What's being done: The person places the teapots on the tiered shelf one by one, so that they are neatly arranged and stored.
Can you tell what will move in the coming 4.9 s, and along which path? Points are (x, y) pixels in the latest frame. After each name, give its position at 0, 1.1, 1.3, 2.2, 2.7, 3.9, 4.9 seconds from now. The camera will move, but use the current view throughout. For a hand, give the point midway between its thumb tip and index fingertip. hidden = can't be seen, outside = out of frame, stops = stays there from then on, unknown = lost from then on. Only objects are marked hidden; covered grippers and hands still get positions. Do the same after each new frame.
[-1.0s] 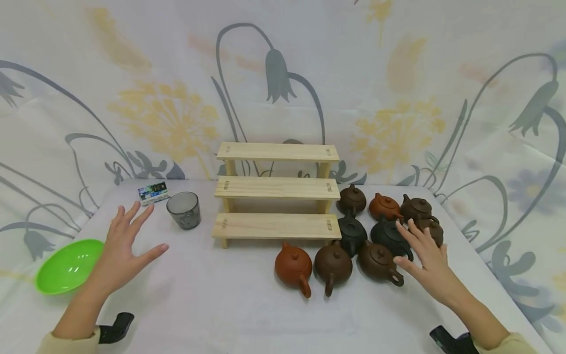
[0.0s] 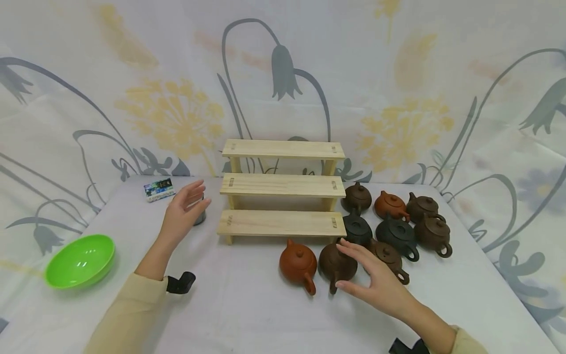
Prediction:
red-brown clay teapot: (297, 263) (297, 263) (297, 263) (286, 258) (279, 223) (259, 152) (251, 138)
left hand: (210, 190) (233, 182) stops
right hand: (338, 262) (317, 286) (313, 290) (307, 275) (306, 234) (285, 157) (275, 143)

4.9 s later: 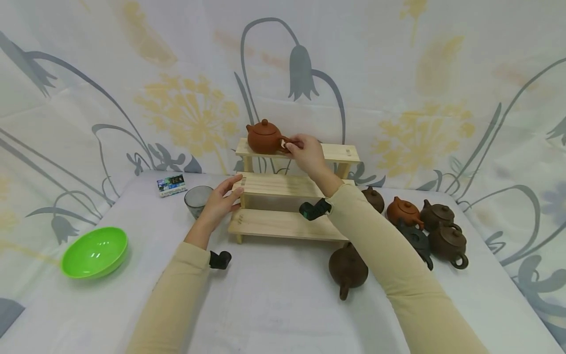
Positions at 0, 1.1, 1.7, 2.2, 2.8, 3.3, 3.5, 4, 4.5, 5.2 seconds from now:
right hand: (289, 144) (316, 172) (332, 204) (342, 240) (352, 273) (351, 296) (348, 300) (350, 297) (363, 296) (378, 279)

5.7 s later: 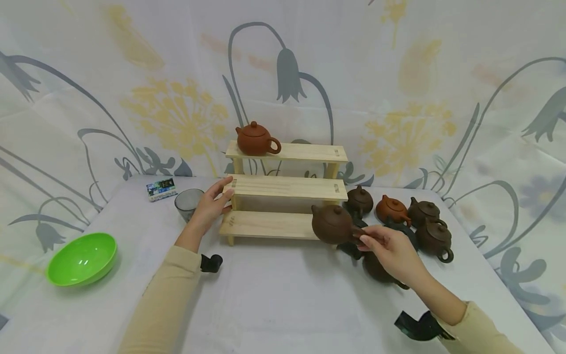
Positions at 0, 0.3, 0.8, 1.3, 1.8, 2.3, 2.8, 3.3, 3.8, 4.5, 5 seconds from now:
round dark brown teapot: (333, 224) (328, 202) (324, 158) (306, 142) (295, 140) stops
right hand: (361, 236) (357, 211) (347, 170) (328, 151) (316, 147) (314, 145) (333, 156) (348, 181) (369, 208) (391, 240) (402, 261)

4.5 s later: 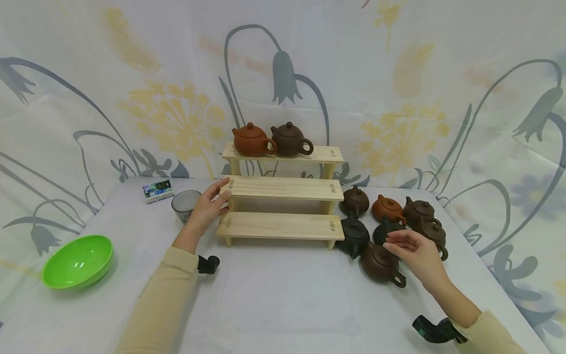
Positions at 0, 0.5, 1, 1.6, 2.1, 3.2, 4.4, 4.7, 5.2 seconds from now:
squat dark brown teapot: (379, 263) (379, 263) (379, 263) (381, 267) (382, 243) (358, 174) (328, 143) stops
right hand: (387, 239) (397, 260) (399, 273) (402, 266) (405, 245) (378, 177) (346, 144) (342, 143) (351, 153)

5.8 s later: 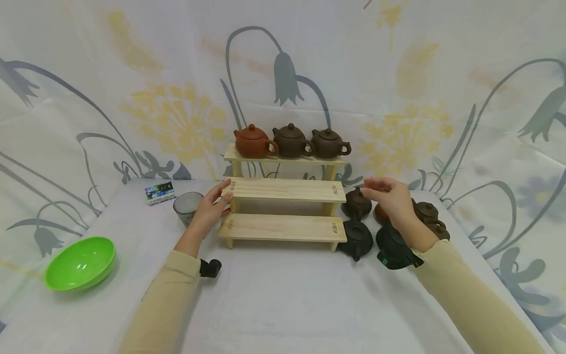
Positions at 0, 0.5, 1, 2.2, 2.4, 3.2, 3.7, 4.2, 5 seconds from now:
black clay teapot: (356, 238) (356, 238) (356, 238) (365, 246) (369, 246) (359, 213) (333, 202) (305, 193) (268, 182)
right hand: (364, 185) (365, 213) (360, 242) (391, 256) (397, 256) (390, 221) (364, 207) (332, 196) (291, 184)

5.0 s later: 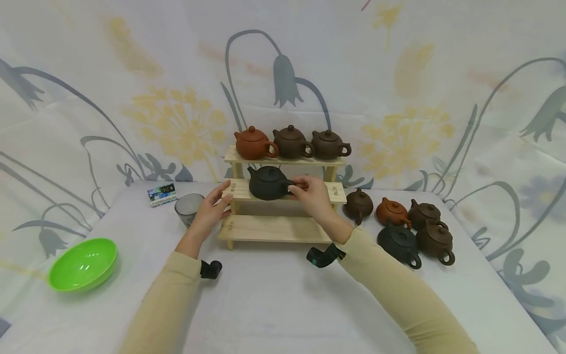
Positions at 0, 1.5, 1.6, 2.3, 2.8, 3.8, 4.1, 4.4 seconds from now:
black clay teapot: (268, 183) (256, 181) stops
right hand: (292, 185) (312, 197) (318, 200) (345, 220) (362, 221) (360, 217) (364, 214) (372, 210)

